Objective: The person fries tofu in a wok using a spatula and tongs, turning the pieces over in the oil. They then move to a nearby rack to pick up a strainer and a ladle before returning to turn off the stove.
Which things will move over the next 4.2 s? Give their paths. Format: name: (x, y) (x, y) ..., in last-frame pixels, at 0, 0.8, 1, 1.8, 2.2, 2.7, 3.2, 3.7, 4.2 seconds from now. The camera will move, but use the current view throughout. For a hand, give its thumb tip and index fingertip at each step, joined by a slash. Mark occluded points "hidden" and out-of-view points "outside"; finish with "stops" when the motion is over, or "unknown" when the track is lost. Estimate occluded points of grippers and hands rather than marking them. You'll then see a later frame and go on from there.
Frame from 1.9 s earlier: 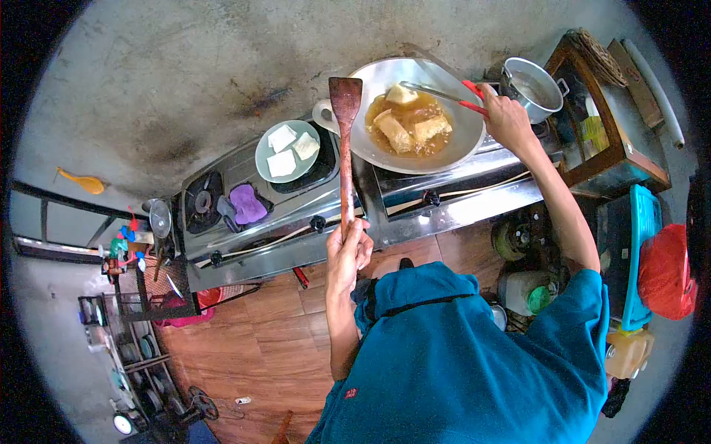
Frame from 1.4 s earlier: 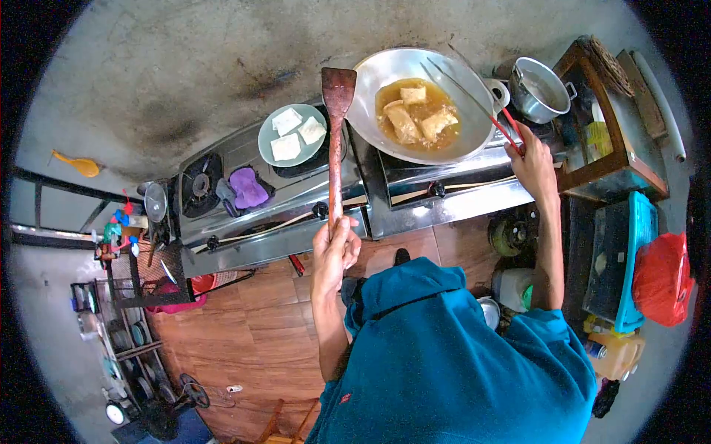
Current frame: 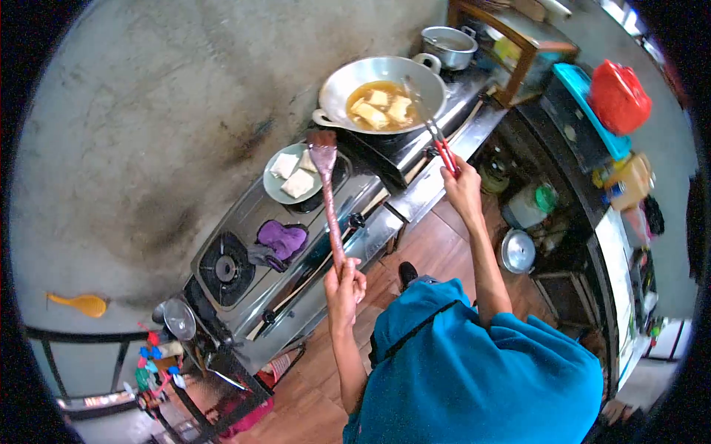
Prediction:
wooden spatula: (329, 200) (233, 282) (211, 325) (205, 399) (186, 385) (180, 379) (177, 375) (179, 380) (185, 376)
metal tongs with red handles: (430, 124) (379, 130) (282, 201) (204, 373) (195, 366) (196, 357) (203, 366) (192, 355) (190, 362)
left hand: (349, 260)/(357, 261) (267, 333)/(281, 327) (247, 366)/(261, 357) (237, 407)/(237, 402) (208, 404)/(215, 400) (194, 398)/(202, 397) (190, 394)/(197, 393) (197, 398)/(205, 396) (204, 396)/(212, 393)
right hand: (444, 168)/(449, 155) (394, 177)/(404, 158) (312, 258)/(318, 225) (236, 382)/(220, 367) (220, 371)/(210, 358) (214, 369)/(209, 356) (225, 377)/(216, 364) (214, 374)/(210, 362) (213, 379)/(207, 368)

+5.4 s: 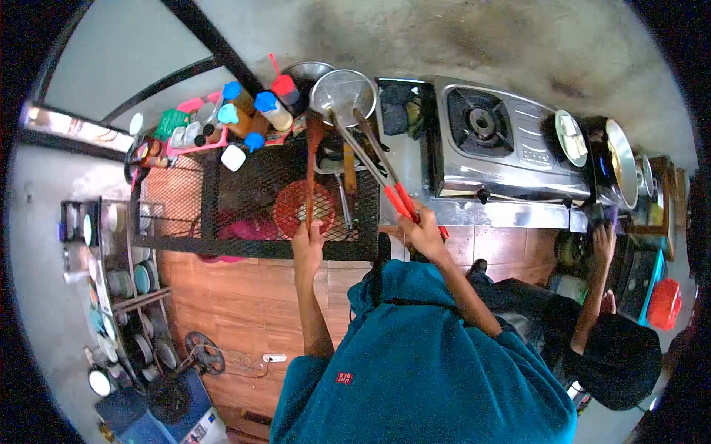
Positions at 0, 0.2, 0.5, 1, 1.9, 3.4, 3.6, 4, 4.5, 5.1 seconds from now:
wooden spatula: (311, 172) (314, 169) (322, 168) (313, 168) (318, 157) (331, 159) (317, 150) (334, 151) (327, 155) (325, 156)
metal tongs with red handles: (375, 166) (379, 166) (376, 178) (389, 175) (384, 171) (395, 163) (391, 159) (398, 147) (394, 150) (391, 153)
left hand: (316, 222)/(318, 225) (321, 225)/(328, 228) (325, 221)/(330, 225) (323, 224)/(330, 227) (329, 218)/(337, 220) (338, 216)/(345, 219) (320, 205)/(326, 208) (319, 211)/(318, 206) (306, 212)/(303, 210) (307, 206)/(304, 205)
right hand: (396, 214)/(396, 205) (397, 218)/(403, 202) (396, 224)/(397, 210) (399, 220)/(403, 205) (395, 217)/(402, 197) (408, 216)/(416, 200) (414, 214)/(413, 202) (423, 200)/(415, 198) (422, 195)/(410, 191) (424, 195)/(409, 195)

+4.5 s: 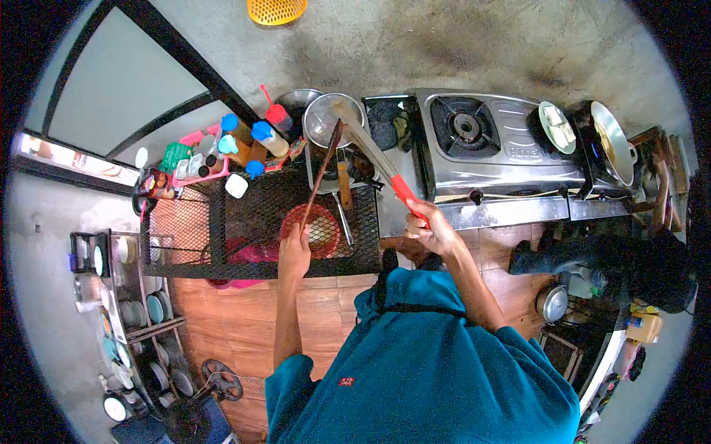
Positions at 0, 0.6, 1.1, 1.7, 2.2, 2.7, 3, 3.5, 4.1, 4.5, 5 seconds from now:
wooden spatula: (321, 174) (320, 176) (310, 167) (331, 167) (498, 165) (583, 169) (591, 143) (592, 145) (609, 165) (612, 163) (611, 159)
metal tongs with red handles: (380, 162) (378, 165) (383, 155) (466, 161) (600, 239) (654, 205) (641, 178) (636, 163) (641, 168) (638, 177) (636, 168)
left hand: (306, 229)/(304, 228) (307, 224)/(305, 223) (300, 221)/(299, 220) (348, 215)/(358, 213) (503, 217)/(501, 213) (580, 219)/(579, 220) (590, 189)/(588, 192) (597, 191)/(593, 192) (611, 207)/(609, 206) stops
right hand: (410, 200)/(399, 199) (412, 200)/(399, 202) (416, 192)/(400, 193) (474, 213)/(469, 197) (596, 270)/(603, 248) (655, 236)/(661, 221) (648, 205)/(650, 189) (644, 190)/(645, 173) (650, 190)/(650, 174) (647, 198)/(646, 183) (642, 194)/(643, 179)

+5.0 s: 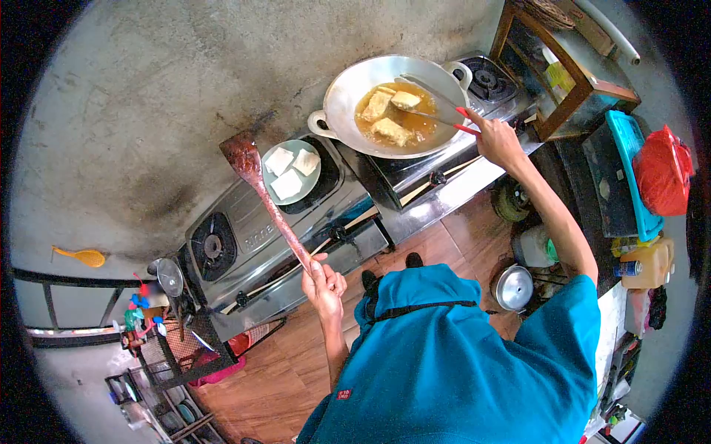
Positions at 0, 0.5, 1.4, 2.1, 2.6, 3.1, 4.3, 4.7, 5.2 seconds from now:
wooden spatula: (271, 206) (278, 198) (272, 201) (272, 202) (274, 200) (276, 197) (271, 192) (269, 188) (271, 185)
metal tongs with red handles: (438, 107) (440, 109) (455, 86) (432, 99) (428, 101) (429, 107) (435, 132) (436, 119) (446, 95)
small battered tofu piece: (405, 100) (407, 98) (401, 89) (395, 97) (395, 96) (397, 96) (358, 100) stops
long battered tofu piece: (392, 131) (392, 131) (392, 131) (392, 131) (392, 131) (392, 131) (402, 124) (402, 108) (397, 97)
right hand: (483, 136)/(468, 109) (482, 136)/(469, 109) (492, 116)/(483, 88) (478, 127)/(459, 100) (476, 125)/(454, 100) (475, 125)/(454, 106) (475, 162)/(458, 130) (479, 157)/(464, 124) (487, 128)/(470, 95)

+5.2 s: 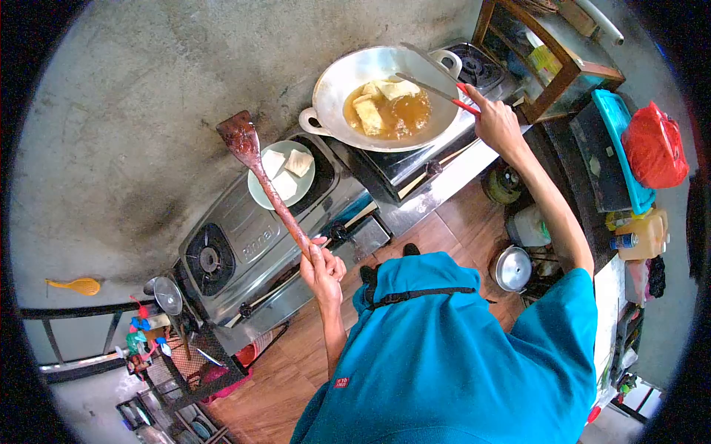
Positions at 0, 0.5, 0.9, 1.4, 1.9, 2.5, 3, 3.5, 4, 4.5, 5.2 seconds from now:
wooden spatula: (270, 191) (264, 197) (260, 200) (257, 205) (253, 208) (250, 212) (246, 217) (246, 221) (254, 215) (271, 213) (285, 201)
metal tongs with red handles: (442, 84) (436, 86) (436, 98) (422, 109) (413, 102) (402, 84) (405, 72) (416, 67) (429, 76) (432, 76) (418, 99)
long battered tofu piece: (368, 115) (368, 115) (368, 115) (368, 115) (368, 115) (350, 96) (349, 85) (369, 100) (369, 100) (369, 100) (378, 103)
long battered tofu piece: (398, 89) (401, 101) (406, 104) (387, 125) stops
left hand: (311, 247)/(324, 240) (306, 252)/(320, 244) (303, 254)/(317, 246) (303, 257)/(316, 250) (300, 259)/(314, 250) (302, 260)/(314, 250) (297, 263)/(310, 254) (296, 267)/(307, 256) (306, 263)/(317, 253) (328, 259)/(339, 248) (343, 249)/(352, 240)
right hand: (485, 116)/(467, 84) (475, 99)/(455, 78) (485, 113)/(458, 87) (470, 121)/(443, 98) (458, 111)/(434, 89) (454, 91)/(428, 72) (450, 82)/(427, 62) (463, 80)/(442, 55) (472, 88)/(449, 65) (473, 83)/(450, 63) (461, 105)/(436, 87)

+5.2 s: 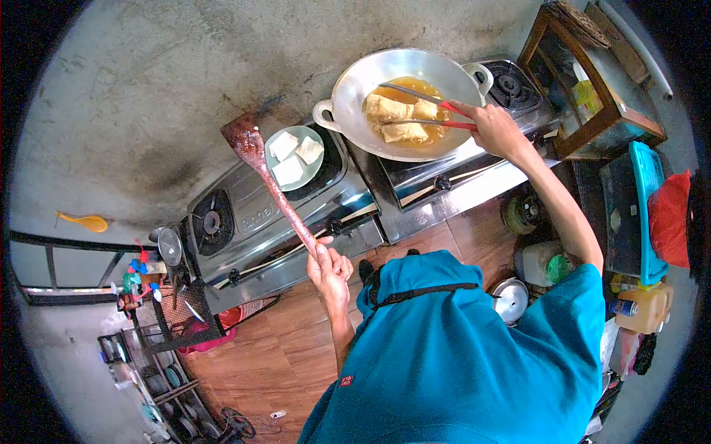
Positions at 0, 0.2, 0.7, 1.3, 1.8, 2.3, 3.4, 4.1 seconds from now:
wooden spatula: (274, 190) (273, 192) (272, 189) (292, 178) (299, 182) (308, 176) (310, 182) (314, 181)
metal tongs with red handles: (431, 111) (427, 106) (453, 93) (436, 105) (416, 83) (425, 103) (478, 87) (473, 116)
left hand: (317, 246)/(330, 239) (316, 248)/(328, 241) (311, 246)/(325, 239) (321, 238)/(336, 233) (329, 245)/(342, 243) (333, 237)/(345, 234) (330, 240)/(343, 238) (336, 242)/(348, 240)
right hand: (476, 126)/(453, 102) (475, 125)/(455, 99) (503, 122)/(481, 91) (491, 129)/(466, 97) (462, 103)/(440, 78) (478, 118)/(455, 93) (524, 114)/(506, 81) (522, 140)/(499, 115)

